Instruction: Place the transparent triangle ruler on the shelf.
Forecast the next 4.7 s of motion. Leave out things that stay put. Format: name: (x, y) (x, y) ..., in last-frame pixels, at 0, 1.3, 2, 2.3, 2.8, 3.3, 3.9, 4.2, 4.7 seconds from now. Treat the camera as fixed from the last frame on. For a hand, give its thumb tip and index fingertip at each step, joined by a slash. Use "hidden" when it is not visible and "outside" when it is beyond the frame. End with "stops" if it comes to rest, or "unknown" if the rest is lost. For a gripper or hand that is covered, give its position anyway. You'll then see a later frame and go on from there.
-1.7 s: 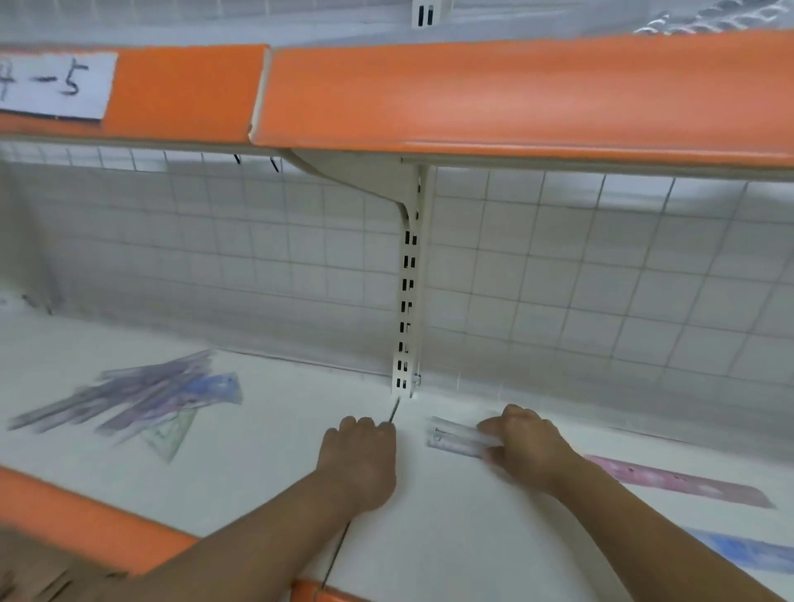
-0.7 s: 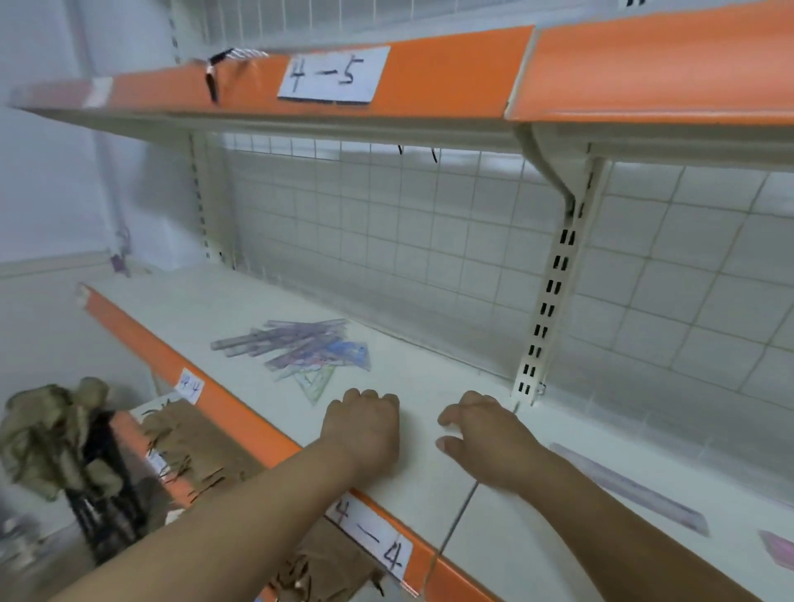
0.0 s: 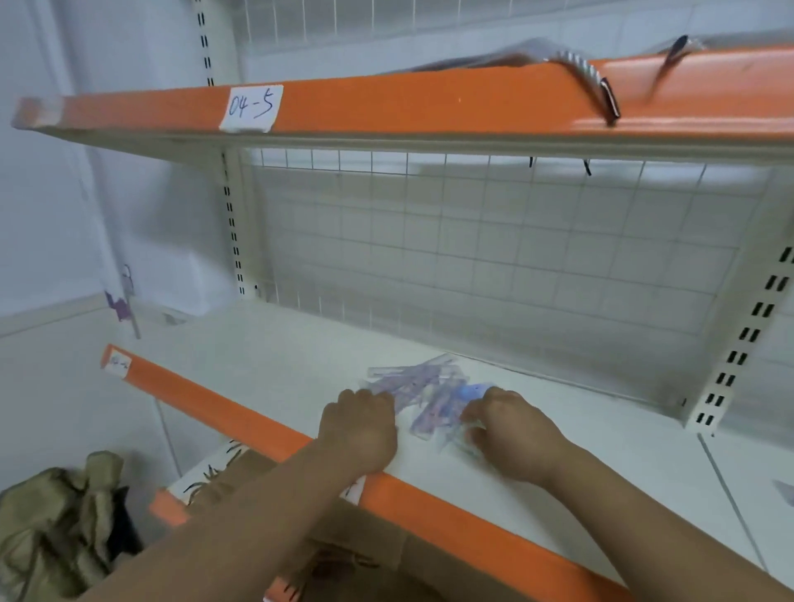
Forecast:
left hand: (390, 419)/(384, 401) (390, 394)/(398, 395) (373, 377)/(383, 377) (404, 375)/(403, 365) (403, 389)/(403, 365) (436, 433)/(423, 388) (415, 414)/(406, 400) (392, 402)/(385, 395) (390, 404)/(389, 378)
right hand: (470, 425)/(458, 422) (433, 410)/(431, 417) (458, 404)/(462, 413) (472, 390)/(463, 388) (426, 406)/(443, 407) (424, 397)/(434, 412) (431, 386)/(429, 406) (451, 397)/(466, 398) (451, 398)/(448, 379)

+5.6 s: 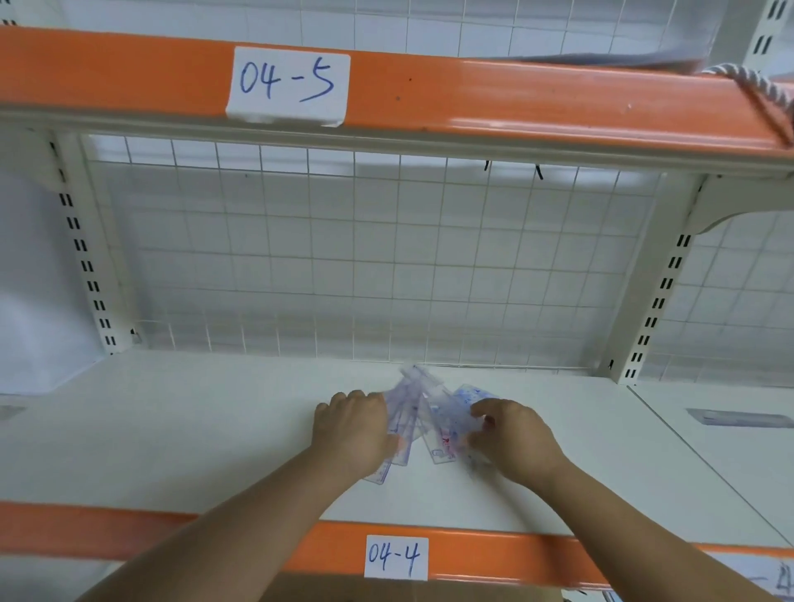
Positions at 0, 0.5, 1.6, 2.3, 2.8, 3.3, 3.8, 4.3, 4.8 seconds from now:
transparent straight ruler: (447, 405) (444, 419) (507, 441) (690, 472) (772, 467) (743, 446) (707, 417) (683, 419) (684, 419)
left hand: (401, 432)/(374, 408) (392, 412)/(394, 416) (415, 433)/(431, 412) (642, 468)/(635, 443) (750, 479)/(744, 460) (718, 444)/(708, 430) (719, 430)/(700, 415) (717, 443)/(688, 424) (717, 444)/(690, 425)
right hand: (466, 431)/(465, 406) (435, 424)/(444, 427) (600, 493)/(576, 460) outside outside outside outside/(773, 409) (775, 417)/(756, 414) (778, 420)/(752, 414)

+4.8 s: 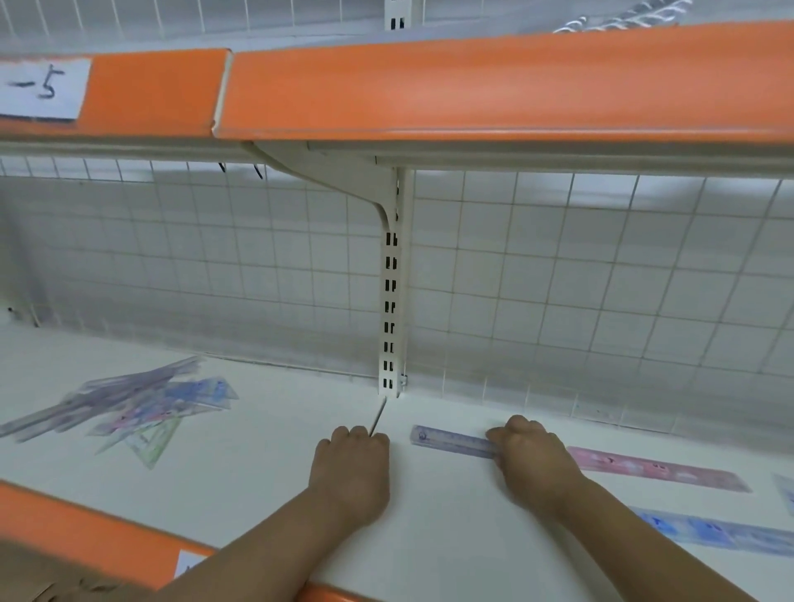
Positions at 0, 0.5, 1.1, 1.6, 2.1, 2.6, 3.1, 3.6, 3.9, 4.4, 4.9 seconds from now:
transparent triangle ruler: hidden hidden hidden hidden hidden hidden hidden (107, 395) (100, 375) (97, 383) (118, 391)
left hand: (373, 461)/(377, 440) (325, 463)/(328, 438) (38, 495)/(59, 463) outside/(12, 426) (46, 391)/(57, 382) (75, 398)/(95, 383) (85, 393)/(106, 381) (100, 389)/(97, 389) (86, 394)/(79, 384) (85, 405)/(74, 386) (106, 398)/(117, 352)
right hand: (504, 452)/(489, 442) (411, 431)/(410, 433) (130, 465)/(152, 455) (101, 426)/(106, 429) (155, 396)/(153, 398) (140, 394)/(154, 388) (151, 401)/(159, 395) (120, 406)/(106, 396) (97, 371)/(130, 364) (67, 406)/(121, 385) (105, 410)/(142, 371)

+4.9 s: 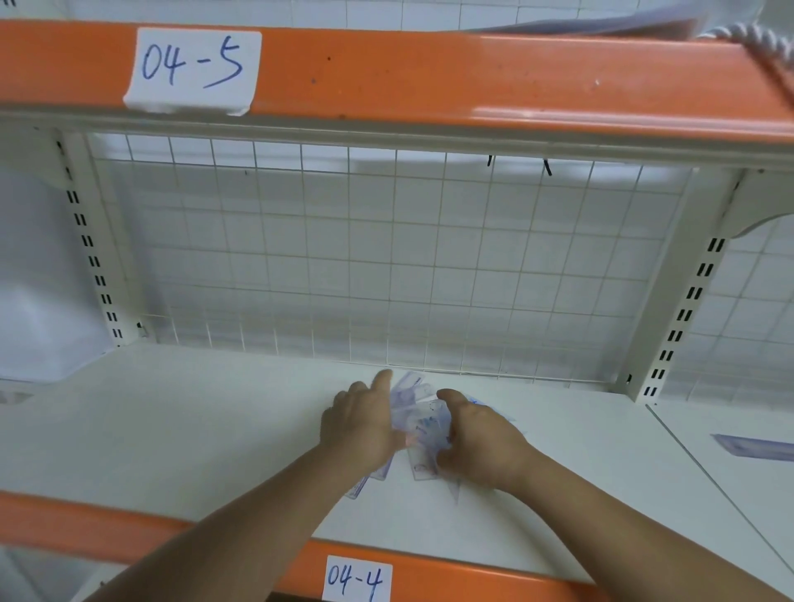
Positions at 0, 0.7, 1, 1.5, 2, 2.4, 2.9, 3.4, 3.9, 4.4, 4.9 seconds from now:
transparent triangle ruler: (422, 425) (421, 420) (420, 423) (434, 436) (588, 499) outside outside outside outside outside outside
left hand: (414, 434)/(384, 378) (397, 427)/(374, 418) (384, 427)/(371, 421) (401, 439)/(397, 423) (464, 456)/(479, 454) (721, 523)/(717, 511) outside outside outside outside outside
right hand: (433, 450)/(435, 399) (458, 432)/(448, 417) (457, 433)/(452, 413) (469, 443)/(472, 428) (617, 510)/(626, 494) outside outside outside outside outside outside

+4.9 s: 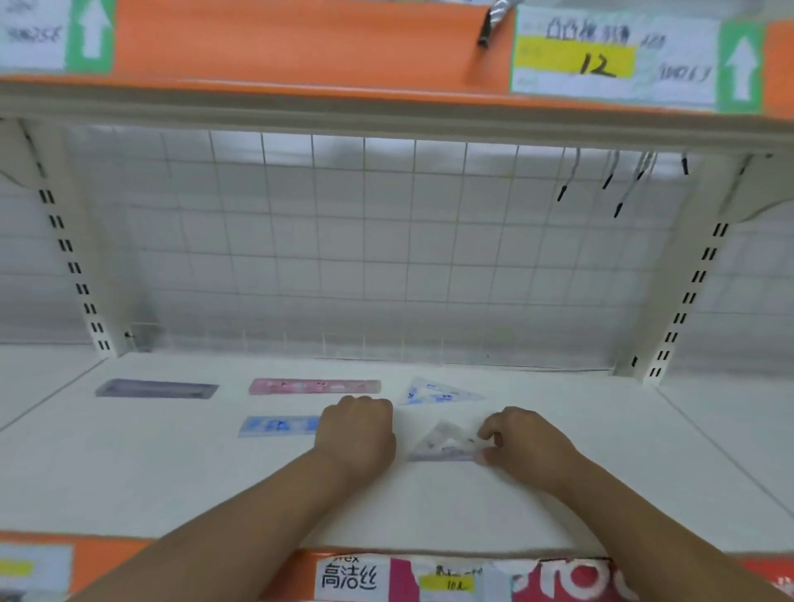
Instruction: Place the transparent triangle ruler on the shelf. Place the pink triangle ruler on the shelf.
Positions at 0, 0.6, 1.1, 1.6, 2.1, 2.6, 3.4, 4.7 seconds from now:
left hand: (377, 417)/(376, 417) (374, 417)/(375, 417) (331, 417)/(333, 417) (34, 473)/(48, 470) outside outside outside outside
right hand: (473, 452)/(474, 430) (474, 453)/(484, 443) (393, 414)/(402, 413) (108, 460)/(140, 447) outside outside outside outside

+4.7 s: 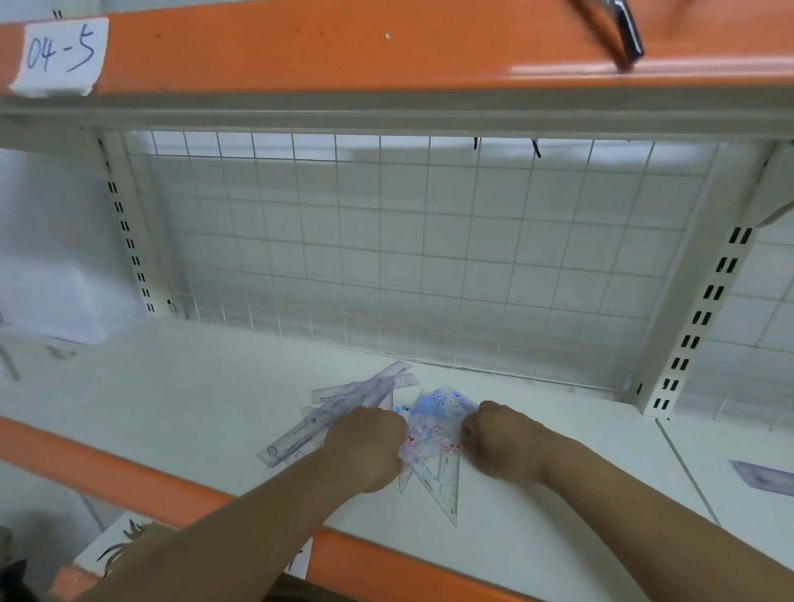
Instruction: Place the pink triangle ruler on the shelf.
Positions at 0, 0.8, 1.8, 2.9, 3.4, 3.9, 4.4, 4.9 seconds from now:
pink triangle ruler: (428, 441) (431, 426) (434, 426) (754, 544) outside outside outside outside
left hand: (395, 449)/(395, 431) (382, 425)/(383, 439) (424, 439)/(394, 434) (676, 537)/(655, 481) outside outside outside outside
right hand: (467, 435)/(469, 436) (475, 421)/(458, 415) (468, 483)/(478, 444) outside outside unknown

